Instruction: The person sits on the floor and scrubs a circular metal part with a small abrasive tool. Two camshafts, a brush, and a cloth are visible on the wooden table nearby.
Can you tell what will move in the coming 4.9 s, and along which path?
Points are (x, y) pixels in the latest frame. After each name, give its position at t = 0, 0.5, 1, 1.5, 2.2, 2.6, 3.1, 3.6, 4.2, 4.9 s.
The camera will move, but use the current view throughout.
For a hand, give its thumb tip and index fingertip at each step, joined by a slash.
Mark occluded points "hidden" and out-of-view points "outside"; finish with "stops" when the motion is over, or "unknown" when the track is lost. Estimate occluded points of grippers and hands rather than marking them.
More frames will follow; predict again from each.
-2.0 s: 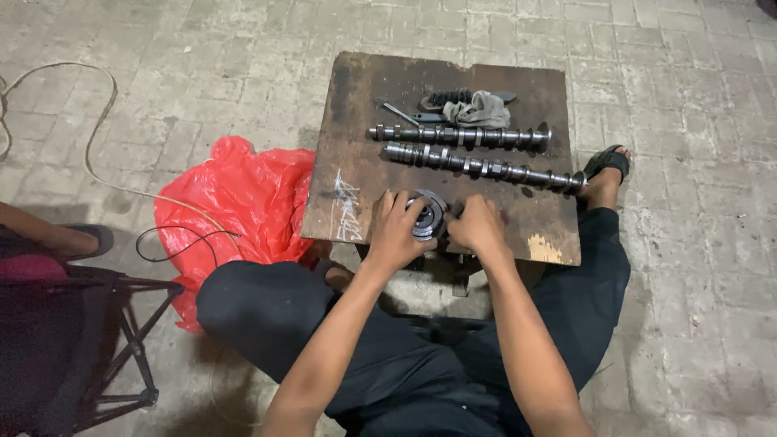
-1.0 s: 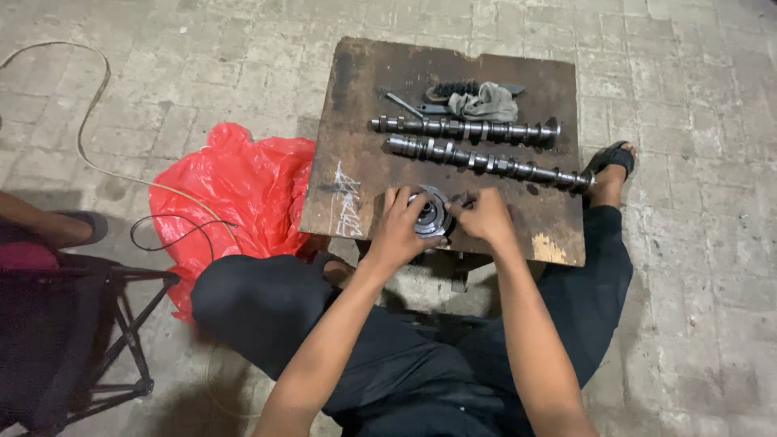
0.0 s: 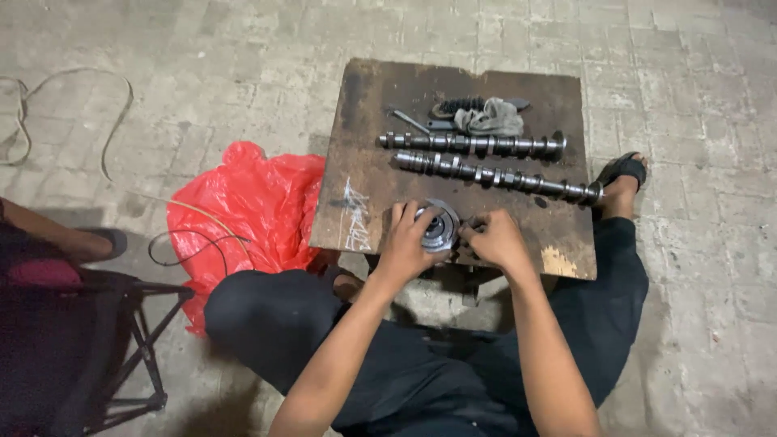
small dark abrasive piece: (461, 229) (459, 235) (460, 231) (458, 224) (454, 232) (454, 228) (454, 220) (452, 215) (452, 220) (451, 233)
right hand: (470, 229)/(471, 232) (465, 230)/(469, 234) (465, 228)/(470, 233) (463, 222)/(471, 224) (461, 226)/(466, 229) (465, 226)/(464, 232) (460, 219)/(462, 222) (459, 211)/(461, 217) (459, 220)/(462, 227) (457, 232)/(460, 229)

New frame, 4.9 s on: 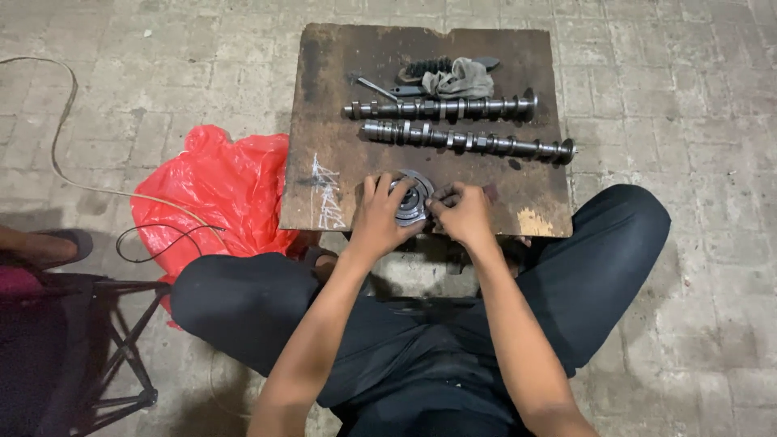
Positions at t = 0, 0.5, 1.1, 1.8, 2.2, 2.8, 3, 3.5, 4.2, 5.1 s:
small dark abrasive piece: (431, 204) (431, 196) (432, 199) (431, 200) (428, 205) (427, 202) (428, 191) (429, 186) (428, 191) (428, 199)
left hand: (419, 225)/(412, 187) (419, 223)/(412, 187) (420, 225)/(413, 187) (419, 223)/(410, 185) (420, 223)/(409, 187) (416, 223)/(409, 186) (416, 224)/(408, 186) (419, 223)/(410, 185) (417, 226)/(410, 188) (403, 229)/(405, 176)
right hand: (437, 203)/(439, 199) (444, 196)/(440, 197) (436, 199)/(439, 205) (434, 198)/(440, 206) (435, 202)/(439, 212) (429, 202)/(434, 208) (431, 190)/(436, 198) (434, 185)/(436, 194) (436, 187)/(438, 196) (431, 201)/(443, 194)

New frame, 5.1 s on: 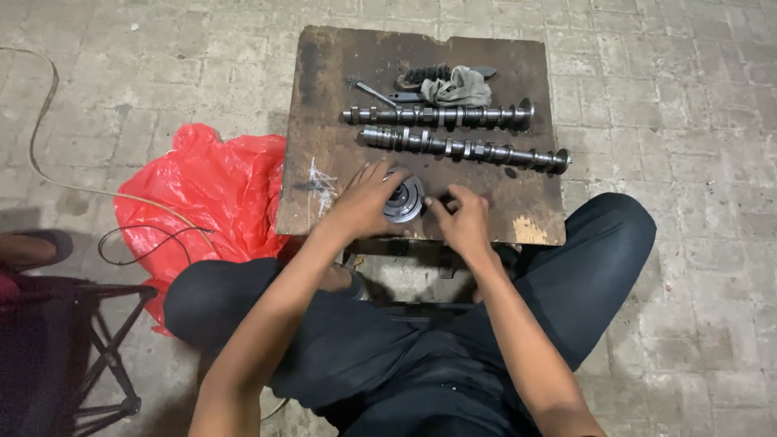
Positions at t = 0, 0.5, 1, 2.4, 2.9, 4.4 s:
small dark abrasive piece: (429, 202) (421, 203) (411, 215) (419, 212) (415, 211) (419, 198)
right hand: (431, 203)/(443, 196) (428, 202)/(421, 207) (419, 214)/(414, 220) (424, 212)/(420, 214) (423, 213)/(414, 215) (426, 205)/(416, 198)

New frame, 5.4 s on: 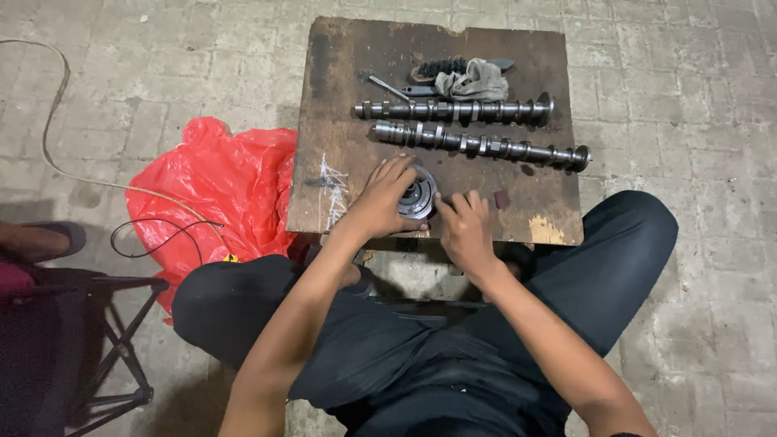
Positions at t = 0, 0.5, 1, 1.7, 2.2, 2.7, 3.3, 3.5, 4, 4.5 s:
small dark abrasive piece: (437, 199) (440, 208) (431, 213) (425, 208) (426, 211) (424, 203) (427, 204) (425, 213) (432, 203) (437, 196)
left hand: (425, 226)/(419, 179) (424, 225)/(419, 176) (420, 224)/(410, 172) (416, 223)/(408, 174) (417, 224)/(406, 177) (419, 223)/(403, 181) (421, 228)/(404, 183) (419, 229)/(403, 184) (419, 230)/(406, 185) (433, 224)/(423, 196)
right hand: (445, 207)/(433, 201) (445, 211)/(443, 210) (437, 215)/(442, 223) (431, 213)/(432, 215) (433, 205)/(445, 223) (434, 201)/(435, 209) (430, 205)/(434, 216) (429, 213)/(434, 223) (436, 200)/(443, 211) (443, 192)/(439, 197)

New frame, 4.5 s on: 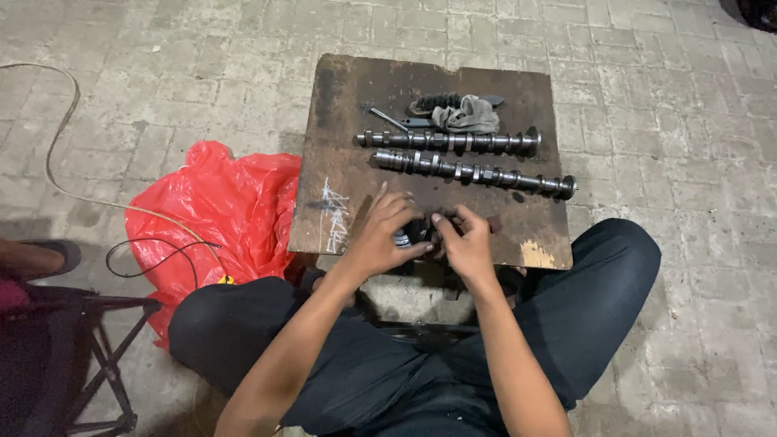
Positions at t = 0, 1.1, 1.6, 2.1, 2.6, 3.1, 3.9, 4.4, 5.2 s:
small dark abrasive piece: (433, 220) (431, 239) (430, 250) (430, 244) (429, 244) (427, 252) (421, 256) (420, 250) (428, 245)
left hand: (430, 247)/(420, 220) (427, 238)/(426, 237) (424, 250)/(425, 251) (424, 245)/(424, 243) (426, 247)/(423, 246) (423, 254)/(422, 254) (418, 258)/(417, 251) (413, 251)/(410, 246) (411, 257)/(418, 235)
right hand: (439, 216)/(435, 220) (440, 243)/(437, 232) (437, 258)/(439, 235) (436, 247)/(429, 244) (434, 247)/(435, 255) (430, 256)/(438, 260) (427, 263)/(426, 262) (426, 257)/(427, 255) (435, 249)/(433, 249)

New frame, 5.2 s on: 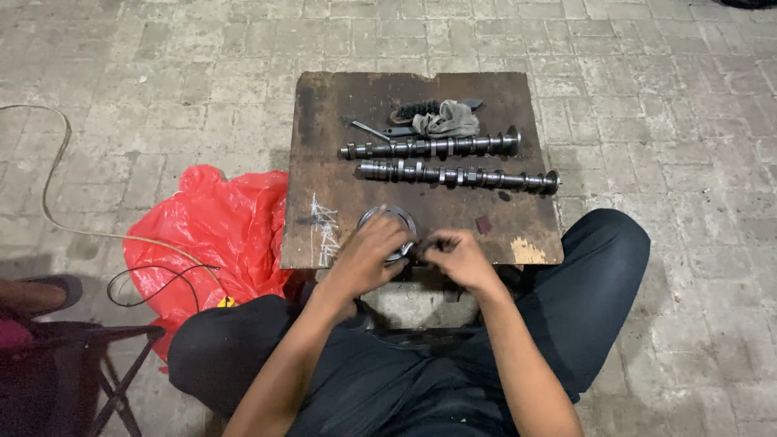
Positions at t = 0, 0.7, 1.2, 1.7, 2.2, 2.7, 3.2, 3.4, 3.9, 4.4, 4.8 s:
small dark abrasive piece: (420, 250) (416, 242) (415, 237) (415, 241) (414, 237) (415, 226) (415, 229) (415, 227) (416, 236) (412, 237) (412, 229)
left hand: (403, 263)/(408, 241) (407, 259)/(401, 205) stops
right hand: (427, 254)/(425, 253) (420, 247)/(419, 247) (419, 238)/(419, 243) (418, 241)/(414, 244) (419, 242)/(415, 240) (419, 235)/(413, 228) (422, 243)/(412, 230) (419, 241)/(412, 233) (418, 245)/(415, 241) (414, 240)/(420, 239) (416, 229)/(419, 231)

